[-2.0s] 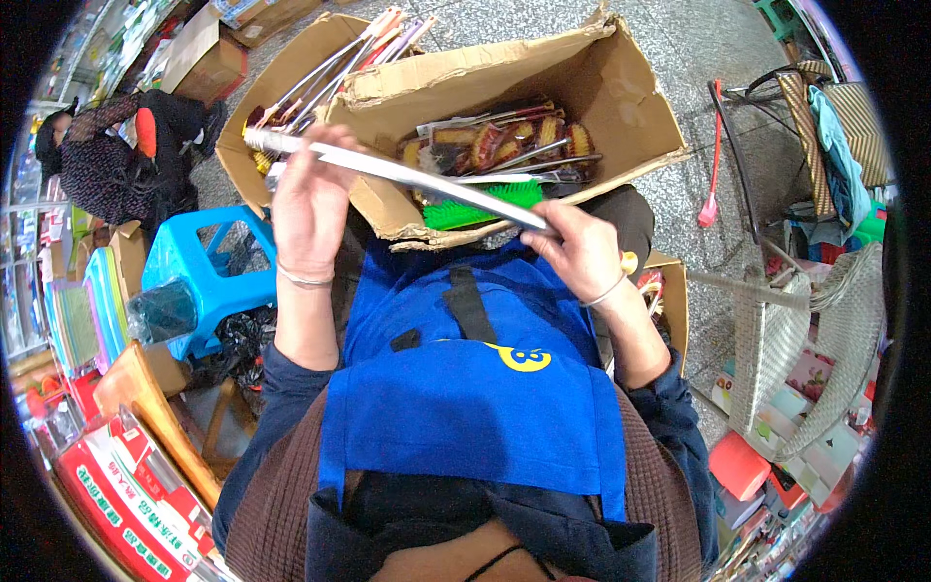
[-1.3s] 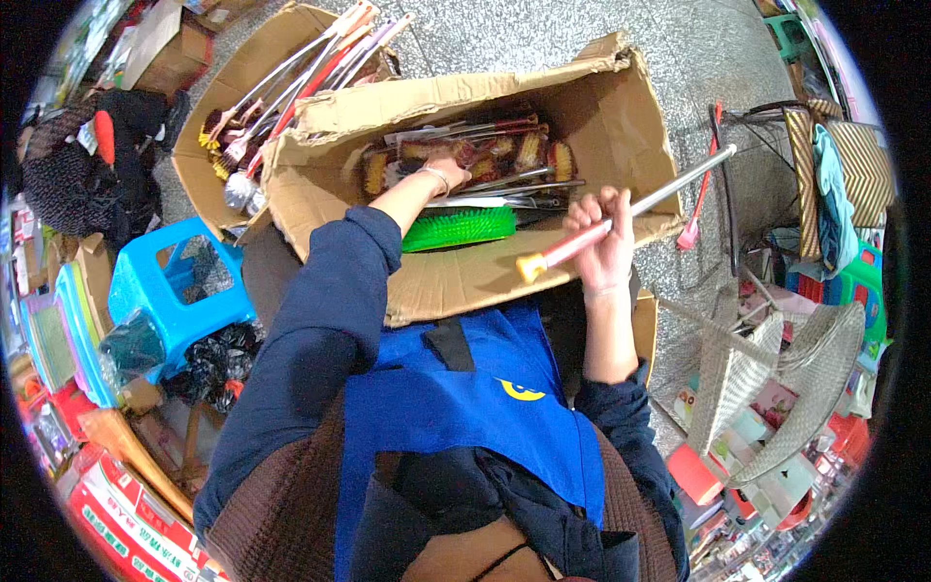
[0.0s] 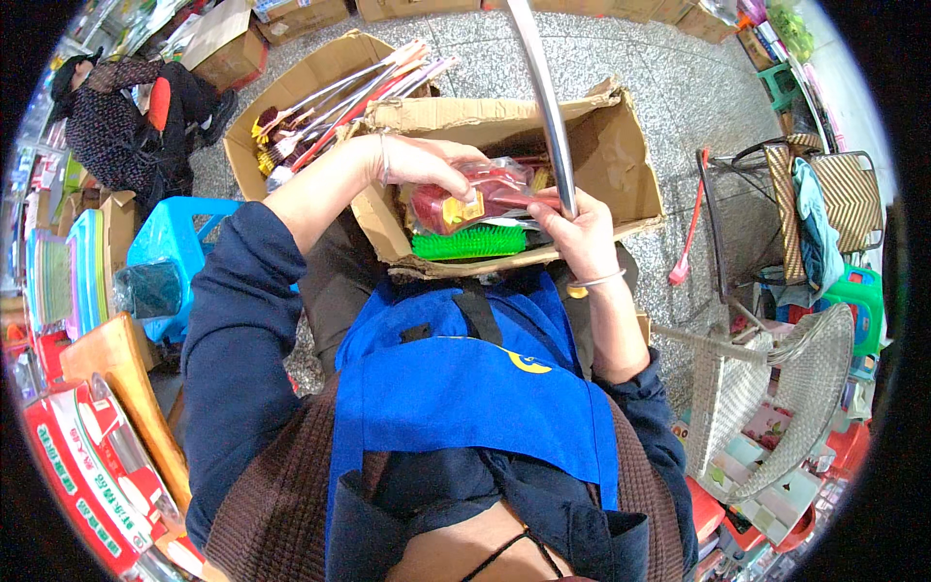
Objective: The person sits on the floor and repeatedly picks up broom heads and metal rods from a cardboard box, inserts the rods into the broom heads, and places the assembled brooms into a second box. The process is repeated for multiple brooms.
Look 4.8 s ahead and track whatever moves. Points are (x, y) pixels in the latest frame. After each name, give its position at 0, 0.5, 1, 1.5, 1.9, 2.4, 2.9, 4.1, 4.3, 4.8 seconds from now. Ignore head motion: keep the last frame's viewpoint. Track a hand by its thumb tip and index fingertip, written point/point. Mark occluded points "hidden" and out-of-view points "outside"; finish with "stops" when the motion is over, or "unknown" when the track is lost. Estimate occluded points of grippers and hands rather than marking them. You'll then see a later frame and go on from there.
metal rod with red grip and yellow cap: (554, 131) (574, 157) (532, 135) (487, 195) (478, 214) (503, 207) (516, 212) (512, 233) (494, 231) (505, 219)
red broom head in plastic wrap: (465, 201) (463, 120) (403, 126) (272, 117) (264, 117) (269, 107) (311, 97) (356, 48) (359, 45) (318, 85)
left hand: (466, 203)/(490, 179) (468, 210)/(475, 147) (428, 136)/(387, 93) (254, 105)/(248, 92) (244, 107)/(242, 94) (266, 102)/(252, 88) (316, 96)/(297, 80) (347, 86)/(342, 57) (411, 122)/(454, 125) (367, 92)/(382, 119)
right hand: (529, 210)/(535, 195) (540, 156)/(532, 166) (487, 172)/(483, 182) (545, 275)/(553, 262) (529, 278)/(538, 260) (560, 263)/(564, 232) (552, 256)/(556, 227) (536, 262)/(517, 275) (526, 256)/(506, 274) (532, 247)/(541, 223)

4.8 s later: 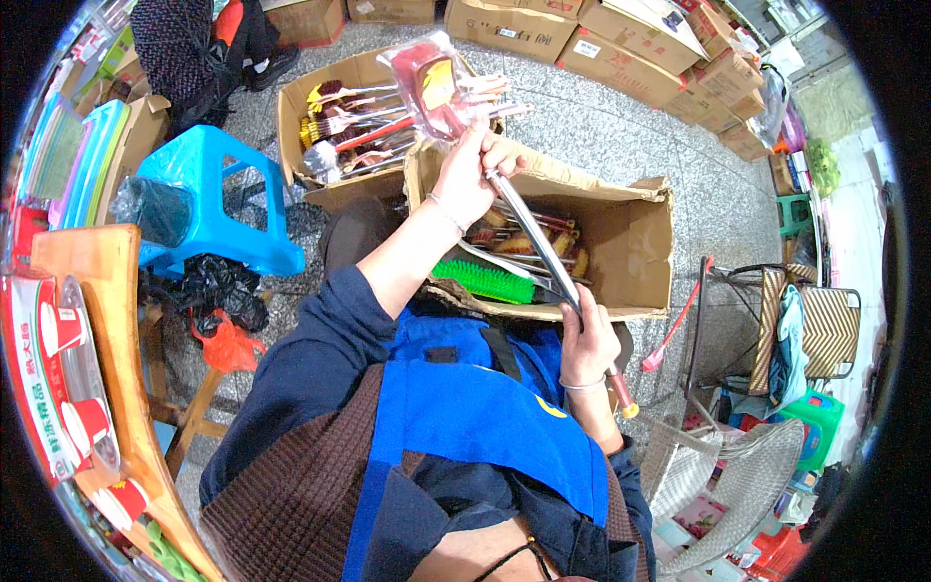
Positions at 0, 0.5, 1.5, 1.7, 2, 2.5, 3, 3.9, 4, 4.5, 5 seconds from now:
metal rod with red grip and yellow cap: (559, 276) (573, 265) (547, 282) (560, 285) (567, 291) (540, 297) (550, 284) (530, 288) (529, 288) (525, 297) (531, 267)
red broom head in plastic wrap: (436, 87) (432, 94) (459, 94) (439, 101) (418, 121) (443, 99) (417, 98) (432, 97) (432, 98) (438, 94) (450, 69)
left hand: (480, 116)/(484, 147) (474, 116)/(485, 142) (505, 136)/(505, 162) (489, 136)/(507, 146) (471, 133)/(482, 162) (491, 139)/(484, 177) (472, 126)/(470, 162) (478, 135)/(473, 171) (476, 136)/(472, 171) (483, 137)/(475, 172) (487, 149)/(516, 163)
right hand: (566, 307)/(580, 288) (588, 305)/(606, 279) (567, 338)/(555, 334) (577, 327)/(588, 315) (580, 325)/(597, 309) (554, 344)/(543, 345) (568, 328)/(581, 316) (548, 340)/(548, 335) (547, 341)/(546, 336) (544, 342)/(530, 351) (550, 318)/(537, 323)

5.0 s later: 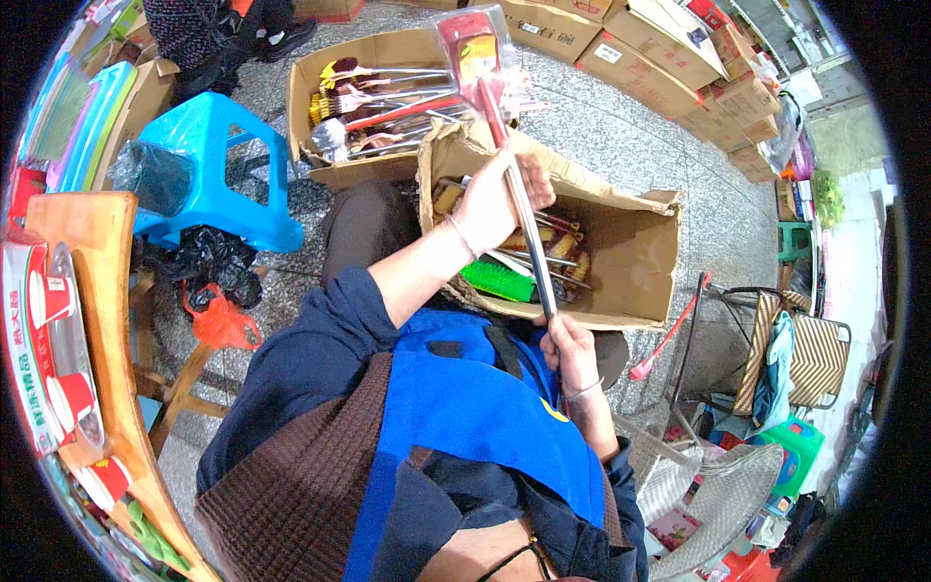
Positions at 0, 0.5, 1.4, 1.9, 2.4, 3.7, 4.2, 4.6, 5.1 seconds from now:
metal rod with red grip and yellow cap: (540, 269) (547, 238) (461, 108) hidden hidden hidden hidden hidden hidden
red broom head in plastic wrap: (477, 58) (445, 61) (329, 106) stops
metal rod with pink grip: hidden hidden hidden hidden hidden (521, 266) (558, 254) (530, 238) (528, 236)
left hand: (508, 145)/(536, 162) (557, 241)/(557, 242) (425, 98)/(424, 100) (387, 161)/(390, 173) (363, 167)/(360, 183) (507, 163)/(503, 165) stops
right hand: (553, 321)/(539, 325) (577, 306)/(589, 289) (534, 329)/(534, 320) (558, 306)/(561, 299) (554, 295)/(556, 293) (522, 267)/(527, 268) (571, 267)/(582, 270) (518, 241)/(519, 231) (473, 237)/(479, 224)

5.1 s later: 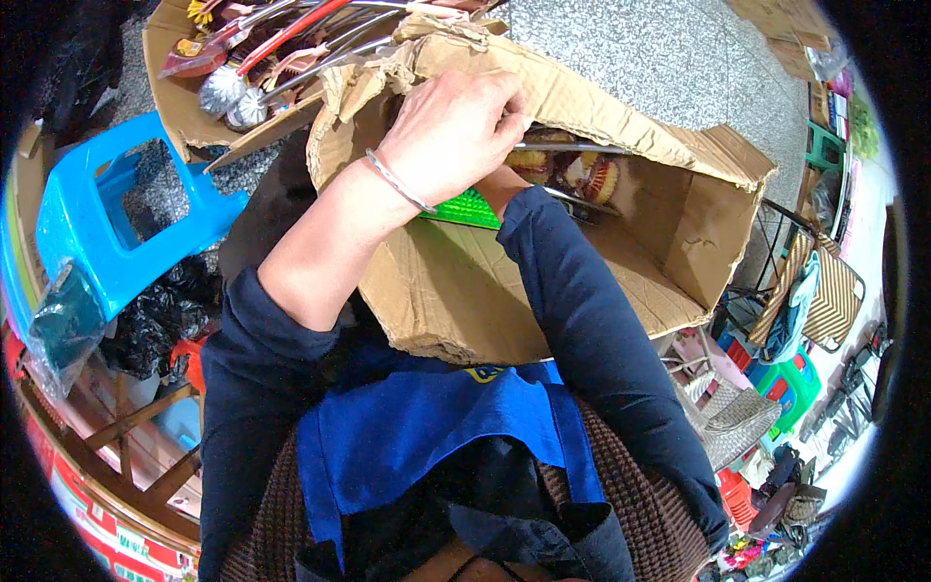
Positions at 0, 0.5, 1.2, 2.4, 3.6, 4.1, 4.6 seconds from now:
metal rod with pink grip: (538, 145) (546, 185) (710, 316) (693, 336) (667, 307) (684, 340) (665, 349)
round white and grey brush head: hidden (491, 164) (603, 168) (426, 168) (468, 145) (490, 202) (502, 204)
left hand: (519, 120)/(508, 110) (529, 114)/(515, 98) (623, 274)/(631, 181) (454, 246)/(466, 188) (484, 252)/(510, 182) (492, 240)/(473, 166) (463, 173)/(465, 166)
right hand: (462, 155)/(468, 133) (510, 192)/(504, 152) (627, 304)/(662, 198) (714, 321)/(686, 296) (715, 330)/(690, 322) (714, 349)/(695, 334) (647, 307)/(651, 296)

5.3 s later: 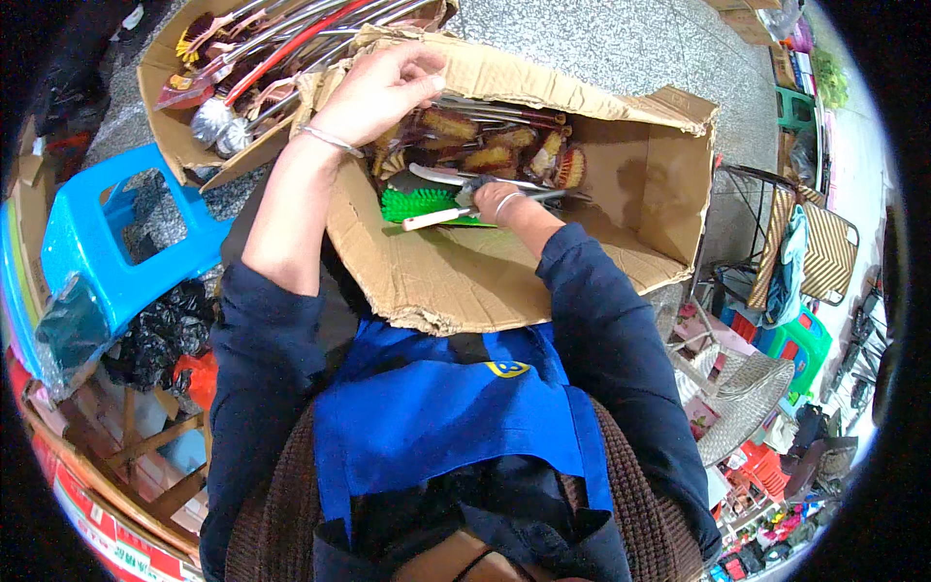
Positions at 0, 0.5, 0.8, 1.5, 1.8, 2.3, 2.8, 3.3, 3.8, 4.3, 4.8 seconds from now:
metal rod with pink grip: (487, 207) (483, 226) stops
metal rod with red grip and yellow cap: hidden hidden hidden hidden hidden (486, 192) (535, 216) (557, 206) (632, 237) (622, 234) (615, 229)
green scrub brush with white handle: (429, 202) (429, 202) (429, 202) (429, 202) (429, 202) (456, 169) (476, 188) (495, 209) stops
left hand: (440, 85)/(441, 68) (437, 84)/(439, 69) (435, 89)/(435, 71) (430, 75)/(431, 68) (433, 70)/(431, 65) (434, 66)/(439, 61) (434, 67)/(439, 59) (437, 69)/(442, 65) (437, 75)/(440, 77) (432, 162)/(440, 149) (407, 106)/(398, 101)
right hand: (479, 213)/(484, 204) (471, 133)/(480, 114) (483, 139)/(493, 122) unknown

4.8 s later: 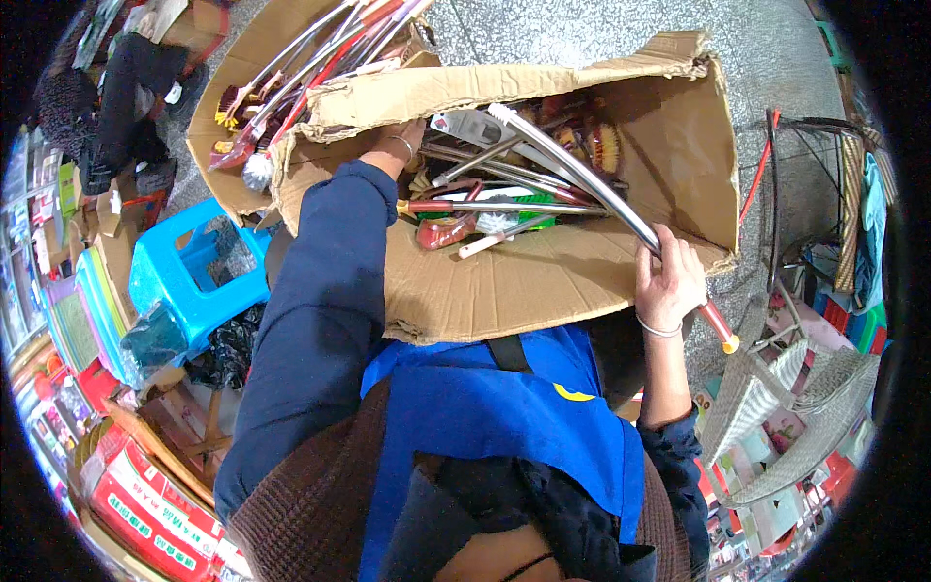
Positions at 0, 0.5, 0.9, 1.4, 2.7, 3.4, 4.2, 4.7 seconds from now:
metal rod with red grip and yellow cap: (628, 215) (626, 211) (635, 213) (691, 222) (543, 204) (522, 306) (522, 304) (572, 284)
yellow broom head with red bristles in plastic wrap: hidden hidden hidden (438, 207) (437, 275) (230, 201) (213, 198) (317, 75)
left hand: (420, 128)/(415, 124) (411, 138)/(404, 137) (409, 146)/(402, 144) (365, 220)/(355, 208) (458, 309)/(441, 235) (212, 203)/(238, 172) (211, 201)/(214, 174) (332, 80)/(318, 60)
right hand: (646, 245)/(657, 227) (648, 239)/(658, 222) (641, 232)/(654, 215) (683, 256)/(694, 255) (485, 252)/(491, 239) (552, 356)/(560, 329) (569, 350)/(574, 331) (598, 342)/(599, 308)

